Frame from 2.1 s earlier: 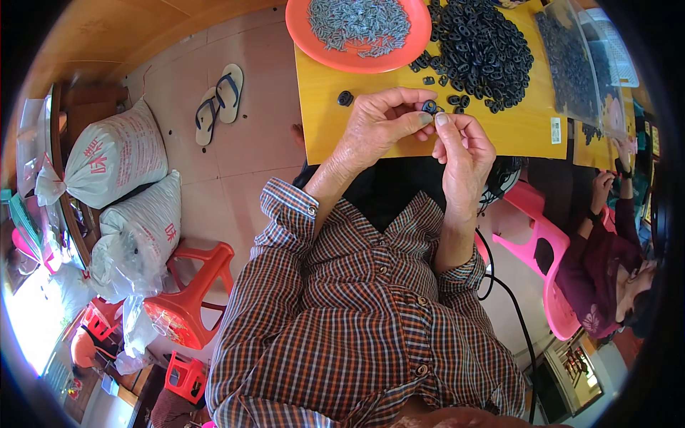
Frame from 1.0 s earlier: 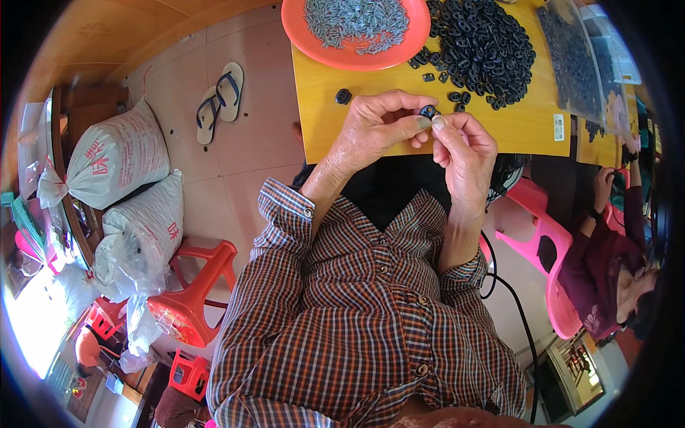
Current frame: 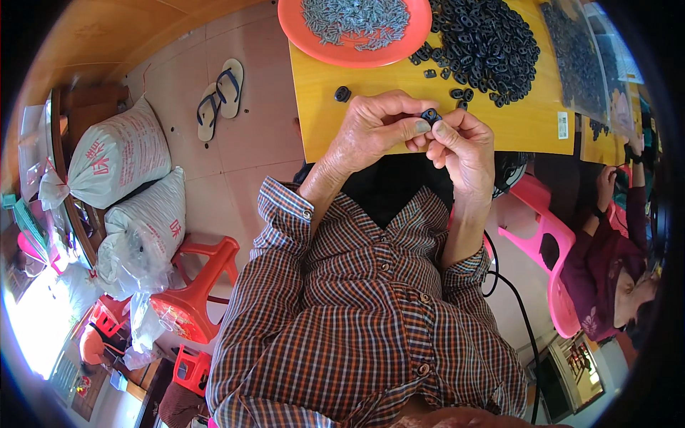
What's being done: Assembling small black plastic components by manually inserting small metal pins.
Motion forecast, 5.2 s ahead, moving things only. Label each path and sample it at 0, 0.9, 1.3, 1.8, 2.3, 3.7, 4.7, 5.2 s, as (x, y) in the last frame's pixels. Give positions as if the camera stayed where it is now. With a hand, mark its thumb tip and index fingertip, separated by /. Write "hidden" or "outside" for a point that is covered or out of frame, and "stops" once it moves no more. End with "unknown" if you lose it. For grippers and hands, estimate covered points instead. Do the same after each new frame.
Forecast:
black plastic assembled component: (430, 116) (428, 118) (424, 115) (373, 88) (357, 83) (348, 81) stops
left hand: (422, 124)/(433, 108) (421, 128)/(430, 113) (420, 126)/(427, 105) (373, 98)/(368, 80) (351, 90)/(355, 75) (420, 121)/(416, 120) (422, 135)/(425, 131) (429, 127)/(428, 124)
right hand: (440, 119)/(438, 128) (442, 118)/(432, 123) (439, 117)/(430, 124) (424, 124)/(422, 125) (445, 102)/(448, 97) (441, 120)/(432, 128) (441, 135)/(435, 138) (446, 139)/(444, 139)

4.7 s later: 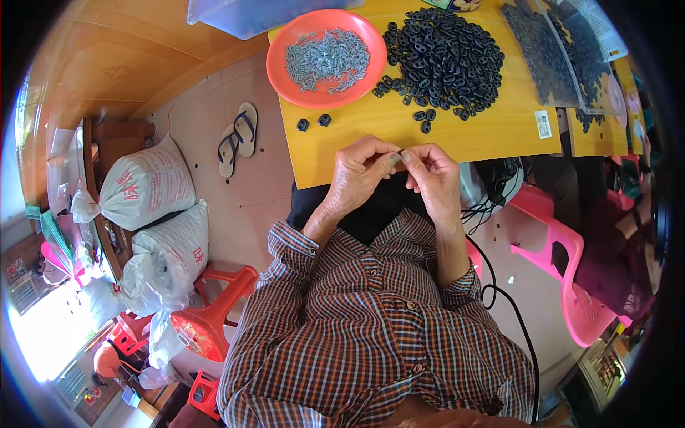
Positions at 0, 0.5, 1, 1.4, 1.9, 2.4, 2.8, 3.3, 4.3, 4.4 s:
small black plastic connector: hidden (412, 153) (419, 146) (394, 155) (402, 153) (393, 139) stops
left hand: (393, 157)/(396, 153) (400, 149)/(400, 147) (399, 146)/(400, 143) (386, 158)/(389, 156) (393, 156)/(392, 154) (341, 114)/(324, 94) (347, 114)/(331, 87) (345, 115)/(332, 87) (330, 109)/(331, 104) (334, 112)/(336, 108)
right hand: (408, 154)/(405, 158) (415, 157)/(415, 158) (426, 147)/(421, 154) (400, 160)/(400, 164) (405, 157)/(401, 161) (398, 143)/(395, 145) (402, 142)/(400, 143) (399, 143)/(396, 143) stops

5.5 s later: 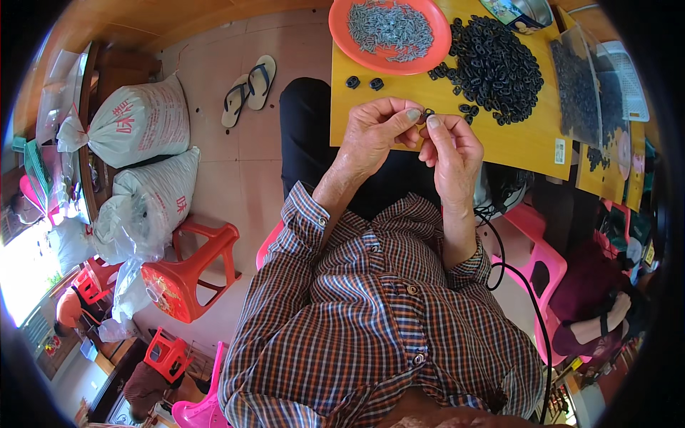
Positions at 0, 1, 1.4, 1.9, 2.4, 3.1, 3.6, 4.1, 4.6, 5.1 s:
small black plastic connector: (428, 113) (426, 118) (425, 115) (424, 117) (449, 124) (487, 129) (475, 126) (466, 125) (454, 126) (447, 123)
black oval plastic piece: (464, 108) (464, 108) (464, 108) (464, 108) (464, 108) (457, 109) (437, 90) (439, 101) stops
small metal pin: (422, 112) (421, 114) (420, 115) (419, 117) (442, 120) (483, 124) (471, 121) (461, 120) (448, 120) (440, 119)
left hand: (412, 112)/(418, 110) (414, 118)/(419, 119) (411, 112)/(416, 117) (411, 115)/(416, 119) (426, 115)/(429, 116) (454, 127)/(464, 117) (430, 113)/(439, 98) (432, 117)/(432, 103) (431, 128)/(435, 105) (419, 119)/(429, 98)
right hand: (435, 120)/(428, 125) (429, 125)/(428, 131) (431, 122)/(426, 127) (428, 124)/(428, 128) (452, 129)/(448, 135) (490, 134)/(485, 139) (480, 132)/(474, 136) (471, 131)/(466, 135) (460, 131)/(454, 135) (453, 130)/(449, 134)

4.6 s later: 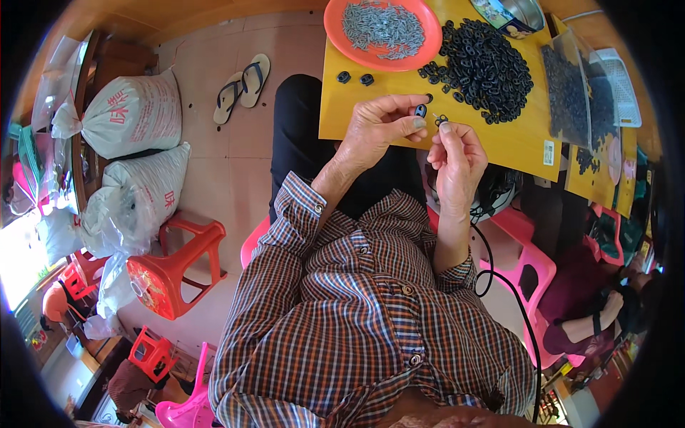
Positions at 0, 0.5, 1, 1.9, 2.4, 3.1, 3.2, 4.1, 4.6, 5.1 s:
small black plastic connector: (442, 121) (434, 117) (429, 110) (425, 98) (425, 94) (431, 98) (429, 101) (415, 102) stops
black oval plastic piece: (421, 111) (415, 105) (406, 96) (415, 106) (408, 97) stops
left hand: (419, 122)/(424, 101) (407, 113)/(418, 94) (394, 102)/(408, 81) (408, 105)/(415, 96) (400, 100)/(408, 90) (405, 106)/(411, 88) (405, 105)/(409, 87) (405, 106)/(413, 91) stops
right hand: (448, 126)/(442, 131) (441, 124)/(437, 128) (435, 116)/(433, 120) (431, 102)/(427, 102) (433, 100)/(429, 98) (436, 104)/(434, 101) (435, 107)/(432, 106) (423, 109)/(418, 109) stops

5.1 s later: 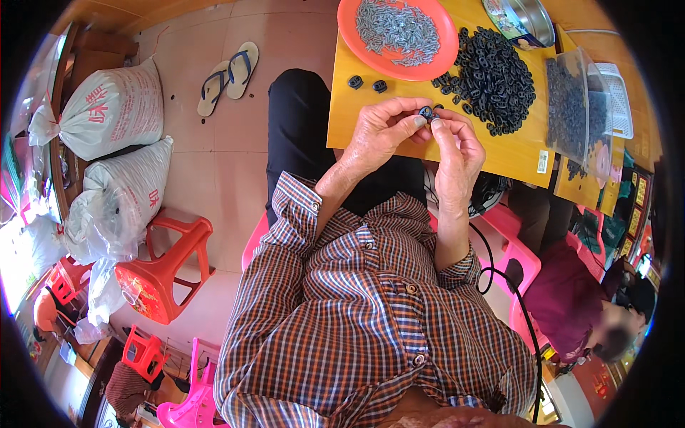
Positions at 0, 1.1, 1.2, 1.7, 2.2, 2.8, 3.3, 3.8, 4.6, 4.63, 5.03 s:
black oval plastic piece: (425, 111) (424, 113) (422, 111) (422, 109) (414, 103) (418, 108) stops
left hand: (422, 120)/(429, 104) (420, 121)/(428, 105) (419, 119)/(426, 103) (418, 119)/(425, 100) (411, 112)/(418, 95) (415, 116)/(421, 99) stops

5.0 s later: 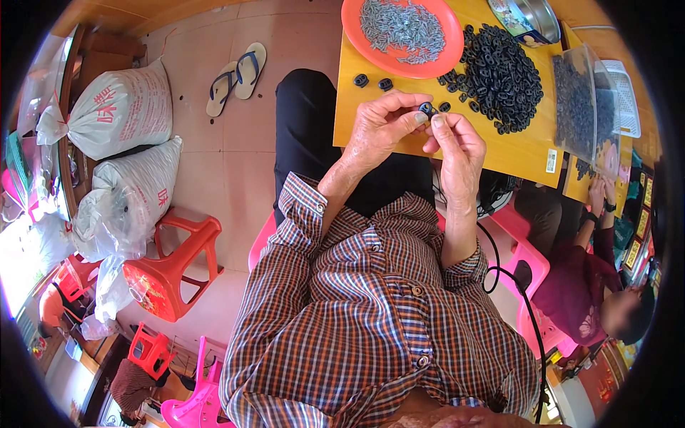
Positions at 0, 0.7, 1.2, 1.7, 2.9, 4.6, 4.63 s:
small black plastic connector: (430, 112) (430, 113) (429, 113) (427, 116) (371, 98) stops
black oval plastic piece: (426, 108) (425, 110) (426, 111) (425, 115) (371, 98) stops
left hand: (421, 116)/(427, 100) (420, 118)/(427, 102) (421, 119)/(428, 105) (419, 123)/(426, 110) (368, 107)/(366, 90) (420, 128)/(425, 140) (420, 129)/(424, 141)
right hand: (437, 119)/(433, 125) (436, 119)/(432, 121) (436, 119)/(432, 122) (432, 118)/(429, 125) (463, 105)/(468, 102) (441, 146)/(443, 144) (439, 147)/(441, 145)

